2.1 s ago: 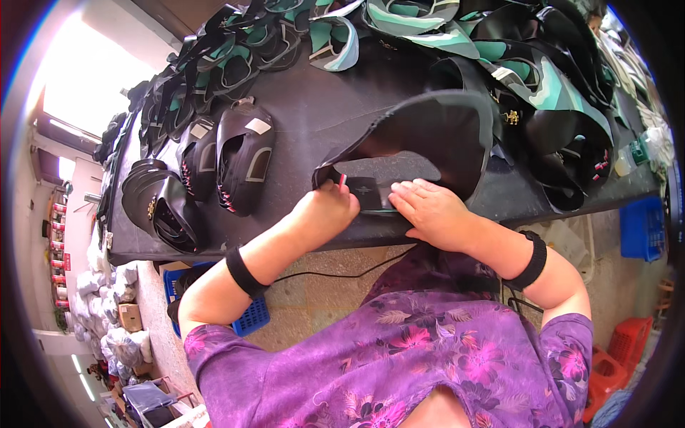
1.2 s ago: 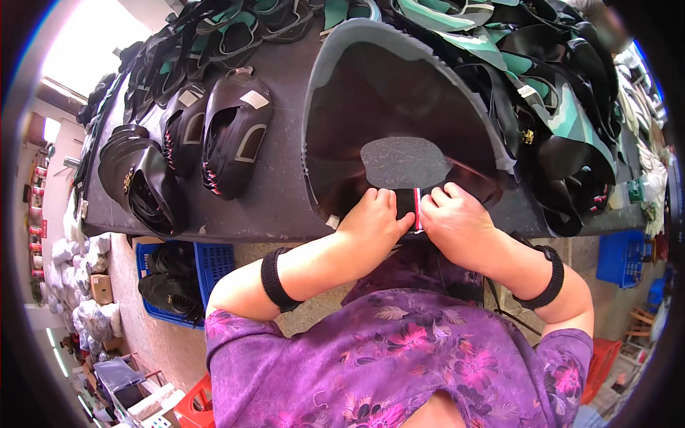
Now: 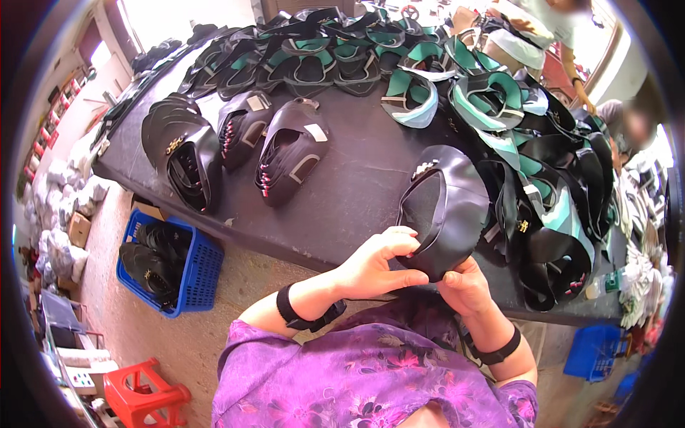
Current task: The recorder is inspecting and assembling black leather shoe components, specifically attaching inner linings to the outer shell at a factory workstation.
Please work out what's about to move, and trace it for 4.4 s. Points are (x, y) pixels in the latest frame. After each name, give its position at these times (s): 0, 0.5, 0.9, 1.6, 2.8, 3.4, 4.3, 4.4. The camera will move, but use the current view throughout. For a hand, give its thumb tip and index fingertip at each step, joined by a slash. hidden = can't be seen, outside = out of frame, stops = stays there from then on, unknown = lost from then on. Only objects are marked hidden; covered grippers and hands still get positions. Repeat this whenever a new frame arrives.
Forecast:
black leather shoe upper with gold buckle: (444, 212) (431, 215) (347, 194) (182, 169) (185, 131) stops
left hand: (422, 281)/(424, 259) (435, 264)/(427, 246) (404, 272)/(382, 251) (224, 219)/(212, 211) (210, 201)/(204, 195) (208, 187)/(204, 180) (198, 165)/(192, 149) (198, 165)/(191, 150)
right hand: (446, 278)/(433, 248) (457, 263)/(449, 236) (435, 266)/(430, 236) (421, 306)/(418, 302) (410, 304)/(407, 302) (412, 306)/(410, 303) (559, 259)/(563, 253) (564, 263)/(570, 257)

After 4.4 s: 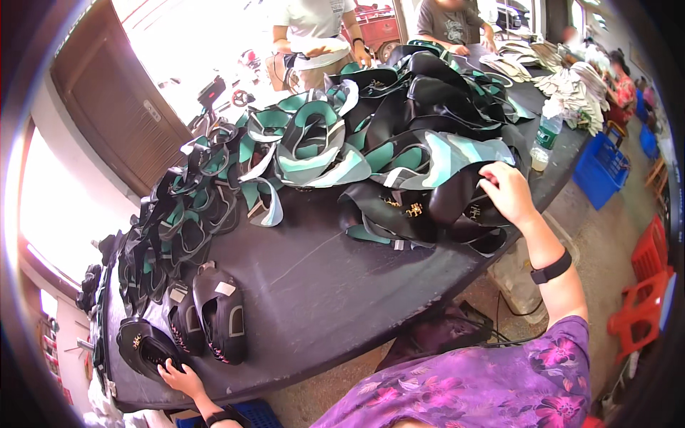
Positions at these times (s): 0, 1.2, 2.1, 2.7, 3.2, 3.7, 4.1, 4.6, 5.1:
black leather shoe upper with gold buckle: (460, 194) (337, 187) (309, 283) (319, 295) stops
black leather shoe upper with gold buckle: (479, 227) (479, 227) (479, 227) (479, 227) (477, 219) (419, 176) (362, 148) stops
left hand: (180, 366)/(167, 360) (366, 269)/(339, 249) (273, 345)/(265, 340) (253, 361)/(234, 350) (331, 331)/(326, 323) (324, 335)/(318, 327) (351, 344)/(339, 326) (360, 345)/(352, 334) (369, 340)/(347, 330)
right hand: (478, 190)/(479, 179) (322, 228)/(285, 225) (360, 327)/(334, 313) (385, 323)/(366, 308) (495, 234)/(496, 218) (490, 120)/(467, 101) (432, 158)/(428, 145) (513, 211)/(515, 196) (532, 175)/(533, 167)

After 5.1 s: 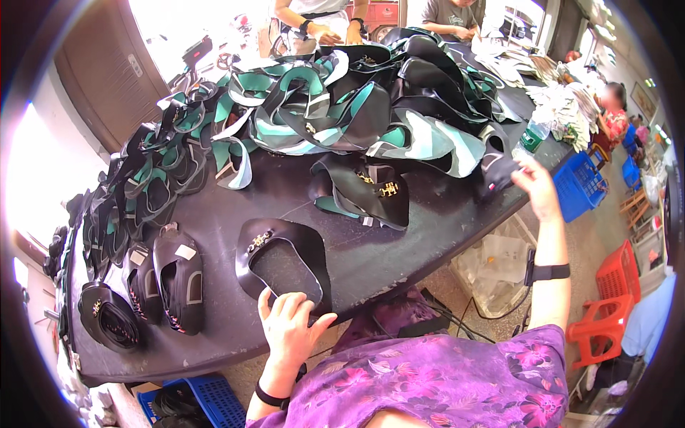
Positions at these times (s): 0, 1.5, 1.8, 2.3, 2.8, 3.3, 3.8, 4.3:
black leather shoe upper with gold buckle: (283, 263) (288, 315) (305, 307) (294, 300) (288, 260) (286, 268) (289, 270) (292, 271)
black shoe lining with striped heel tab: (497, 163) (245, 291) (245, 291) (245, 291) (245, 291) (262, 299) stops
left hand: (332, 316)/(310, 302) (320, 381)/(324, 373) (331, 391)/(339, 380) (339, 392)/(349, 379) (339, 350)/(332, 332) (328, 345)/(328, 327) (333, 346)/(328, 331) (326, 350)/(304, 326)
right hand: (517, 175)/(520, 168) (303, 236)/(282, 258) (293, 245)/(285, 270) (302, 268)/(271, 254) (297, 227)/(278, 208) (324, 309)/(310, 307) (330, 317)/(331, 313) (329, 319)/(331, 315)

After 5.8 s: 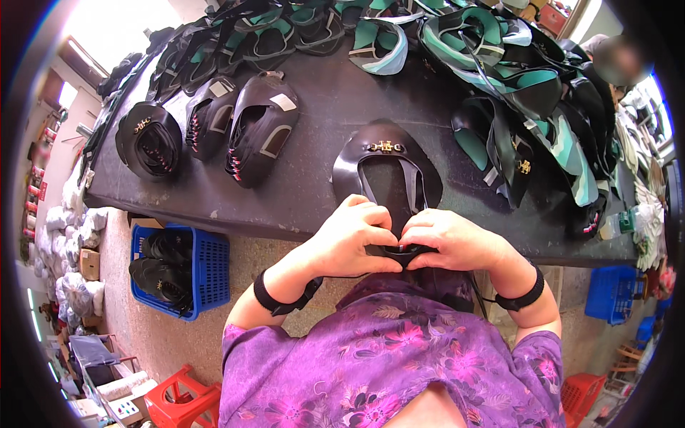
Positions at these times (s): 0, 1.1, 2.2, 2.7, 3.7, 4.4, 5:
black leather shoe upper with gold buckle: (387, 180) (386, 175) (387, 175) (386, 176) (394, 181) (407, 199) (407, 201)
left hand: (391, 270)/(390, 246) (399, 253)/(400, 227) (403, 251)/(400, 225) (407, 248)/(399, 228) (382, 260)/(383, 243) (376, 269)/(367, 253) (386, 285)/(372, 266)
right hand: (412, 271)/(403, 248) (415, 256)/(410, 231) (415, 251)/(414, 230) (412, 246)/(414, 228) (429, 247)/(417, 243) (425, 214)/(403, 209) (419, 212)/(405, 204)

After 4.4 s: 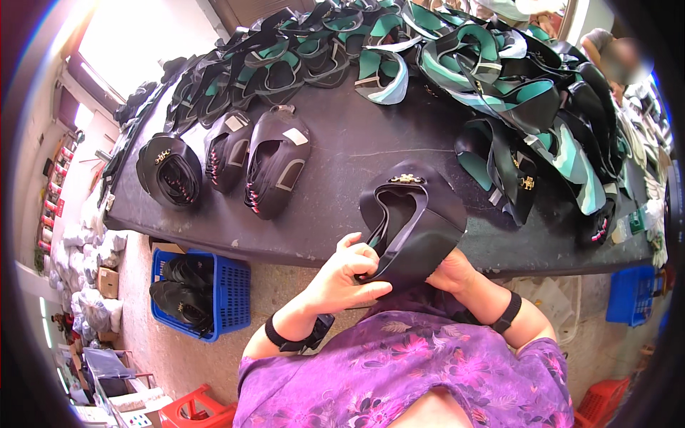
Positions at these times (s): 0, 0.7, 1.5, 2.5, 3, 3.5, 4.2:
black leather shoe upper with gold buckle: (412, 225) (412, 227) (418, 230) (426, 230) stops
black shoe lining with striped heel tab: (397, 219) (400, 226) (399, 219) (410, 216) (411, 215) (410, 218) (414, 220)
left hand: (384, 291)/(375, 276) (395, 305)/(381, 289) (368, 272)/(359, 280) (378, 277)/(373, 281) (385, 282)/(374, 281) (388, 284)/(380, 283) (398, 288)/(379, 286)
right hand: (431, 237)/(410, 233) (425, 236)/(412, 229) (437, 241)/(411, 228) (435, 234)/(423, 224) stops

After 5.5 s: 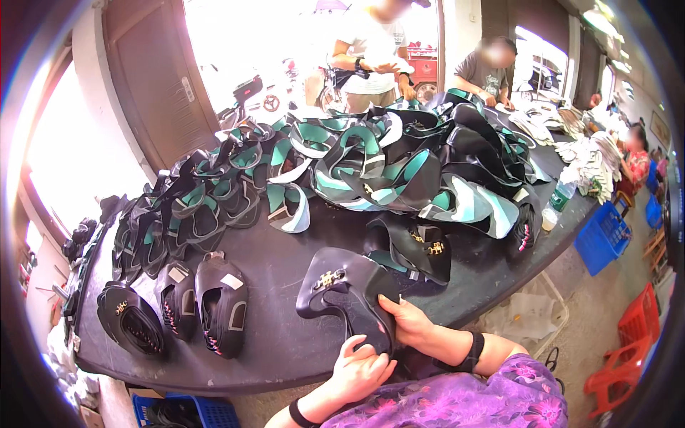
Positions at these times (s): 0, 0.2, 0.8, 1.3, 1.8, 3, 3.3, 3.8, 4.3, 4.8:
black leather shoe upper with gold buckle: (351, 300) (357, 299) (347, 300) (338, 335) (327, 325) (346, 316) (349, 328) (339, 314) (345, 304) (367, 292)
black shoe lining with striped heel tab: (359, 319) (363, 317) (361, 319) (345, 333) (333, 319) (357, 311) (360, 319) (354, 327) (353, 335) (376, 327)
left hand: (389, 362)/(379, 366) (401, 364)/(394, 358) (381, 379)/(392, 370) (365, 379)/(374, 374) (360, 368)/(361, 355) (334, 328)/(344, 316) (313, 319)/(326, 313) (302, 319)/(313, 309) (300, 316)/(331, 309) (316, 311)/(320, 291)
right hand: (380, 296)/(367, 296) (383, 285)/(370, 286) (378, 266)/(364, 269) (371, 319)/(370, 291) (381, 383)/(377, 367) (383, 359)/(383, 349) (379, 367)/(379, 357) (390, 296)/(378, 294) (389, 305)/(361, 303) (414, 303)/(404, 290)

